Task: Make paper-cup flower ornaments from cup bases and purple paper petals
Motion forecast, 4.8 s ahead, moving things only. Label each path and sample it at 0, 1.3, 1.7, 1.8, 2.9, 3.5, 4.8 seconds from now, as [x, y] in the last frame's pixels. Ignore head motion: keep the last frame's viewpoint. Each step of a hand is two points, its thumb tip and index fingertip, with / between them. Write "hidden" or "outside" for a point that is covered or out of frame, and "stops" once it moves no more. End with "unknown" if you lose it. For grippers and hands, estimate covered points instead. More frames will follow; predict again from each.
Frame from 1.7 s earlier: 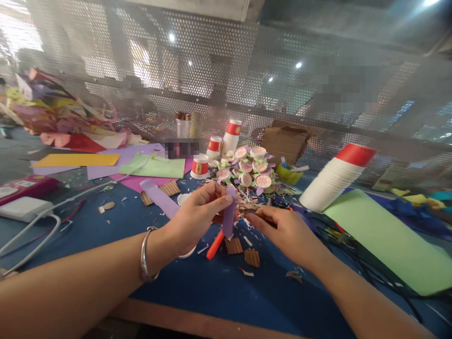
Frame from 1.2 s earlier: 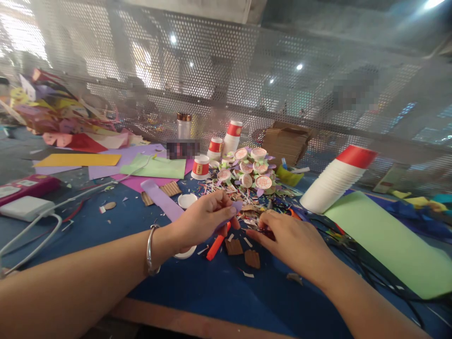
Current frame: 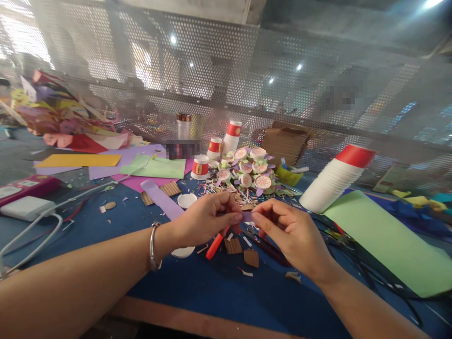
pointed purple paper strip: [247, 217] [245, 203] [236, 204] [235, 204] [242, 238] [222, 234] [230, 260]
pointed purple paper strip: hidden hidden hidden hidden [237, 246] [216, 242] [209, 261]
orange marker pen: [216, 243] [208, 226] hidden hidden hidden hidden [202, 203]
left hand: [246, 217]/[238, 219] [212, 213]/[214, 210] [238, 199]/[241, 211] [238, 203]/[239, 212] [244, 222]/[238, 228] [224, 221]/[218, 222] [205, 247]/[204, 251]
right hand: [252, 215]/[252, 221] [263, 206]/[263, 209] [249, 223]/[243, 220] [245, 227]/[239, 223] [245, 216]/[245, 221] [230, 252]/[226, 249] [231, 246]/[240, 254]

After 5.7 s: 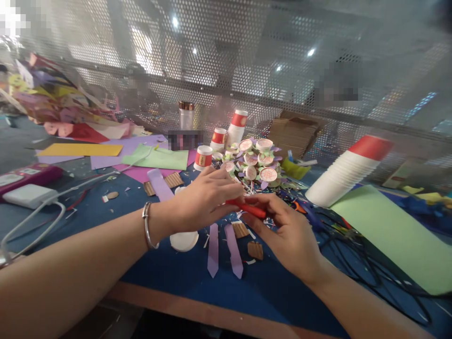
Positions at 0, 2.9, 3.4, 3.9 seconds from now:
orange marker pen: [246, 207] [247, 219] stops
left hand: [240, 206]/[240, 205] [214, 281]/[232, 271] unknown
right hand: [244, 216]/[243, 202] [246, 219]/[244, 222] stops

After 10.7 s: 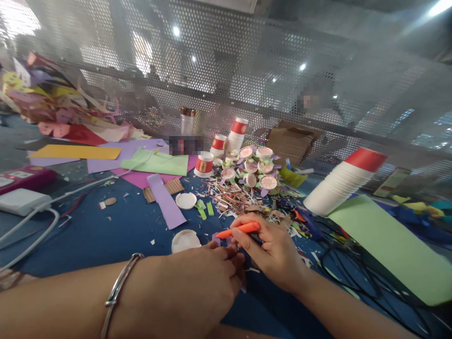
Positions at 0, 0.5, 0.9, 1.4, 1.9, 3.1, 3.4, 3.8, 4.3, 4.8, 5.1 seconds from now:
pointed purple paper strip: [239, 266] [239, 266] [239, 266] [239, 266] [239, 266] [239, 266] [239, 266] [241, 267] [216, 253] [221, 264] [223, 266]
pointed purple paper strip: [215, 240] [215, 240] [215, 240] [215, 240] [215, 240] [215, 240] [215, 240] [215, 240] [215, 240] [223, 272] [220, 273]
orange marker pen: [238, 230] [248, 222] [277, 219] [305, 219] [294, 226] [252, 226] stops
right hand: [236, 232]/[232, 232] [245, 222]/[240, 222] [261, 217]/[256, 214] [276, 211]/[274, 215] [266, 219]/[260, 218] [254, 214]/[251, 217] [258, 234]/[266, 242] [265, 241]/[269, 247] [266, 240]/[272, 246] [268, 241]/[273, 247] [272, 239]/[277, 246]

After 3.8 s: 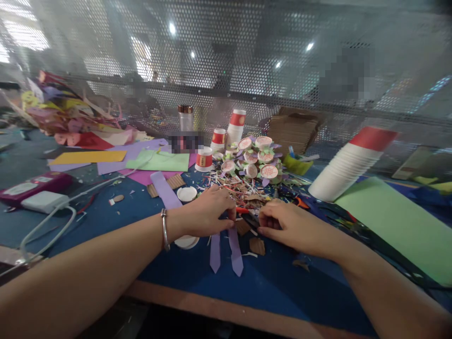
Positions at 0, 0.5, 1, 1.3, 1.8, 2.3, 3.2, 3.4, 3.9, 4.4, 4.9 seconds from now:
pointed purple paper strip: [235, 250] [211, 237] [216, 247] [218, 249] [230, 231] [246, 210] [241, 203] [240, 203] [239, 197] [237, 213] [245, 207]
pointed purple paper strip: [215, 251] [215, 251] [217, 254] [214, 255] [228, 235] hidden hidden hidden hidden hidden hidden
dark red thread snips: [264, 233] [264, 233] [264, 233] [263, 230] [275, 221] [288, 210] [265, 205] [264, 204] [264, 204] [261, 210] [263, 208]
left hand: [233, 224]/[231, 224] [224, 218]/[226, 221] [214, 223]/[220, 221] [216, 229]/[219, 222] [224, 212]/[226, 209] [232, 198]/[234, 199] [243, 207]/[238, 200] [241, 206]/[235, 199] [244, 198]/[237, 196] [242, 205]/[237, 205] [257, 218]/[251, 212]
right hand: [261, 227]/[265, 232] [263, 226]/[269, 231] [265, 227]/[270, 232] [269, 225]/[274, 231] [274, 203]/[279, 211] [276, 187]/[277, 193] [249, 210]/[259, 214] [250, 208]/[263, 217] [247, 208]/[251, 216] [245, 206]/[241, 207] [247, 200]/[248, 206]

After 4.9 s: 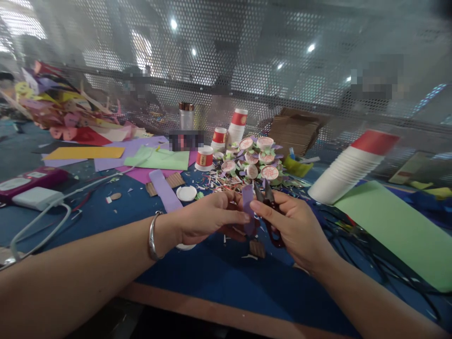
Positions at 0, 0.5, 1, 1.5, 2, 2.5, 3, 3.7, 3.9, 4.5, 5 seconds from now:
pointed purple paper strip: [248, 209] [244, 214] [244, 211] [244, 201] [245, 199] [247, 207] [245, 207] [247, 206] [250, 206] [243, 182] [239, 180]
dark red thread snips: [270, 213] [277, 208] [277, 208] [273, 209] [273, 211] [274, 214] [273, 212] [280, 210] [281, 208] [268, 209] [258, 206]
left hand: [260, 220]/[253, 214] [252, 216]/[248, 213] [249, 213]/[244, 210] [248, 204]/[246, 218] [246, 206]/[248, 217] [251, 209]/[253, 219] [253, 215]/[260, 218] [239, 223]/[243, 213] [246, 221]/[238, 218] [246, 192]/[235, 195] [241, 187]/[231, 186]
right hand: [250, 202]/[250, 207] [258, 197]/[256, 195] [258, 199]/[253, 195] [257, 202]/[250, 196] [258, 203]/[249, 194] [255, 203]/[250, 203] [256, 203]/[249, 202] [259, 197]/[257, 198] [260, 195]/[258, 197] [255, 195]/[257, 221] [244, 204]/[245, 226]

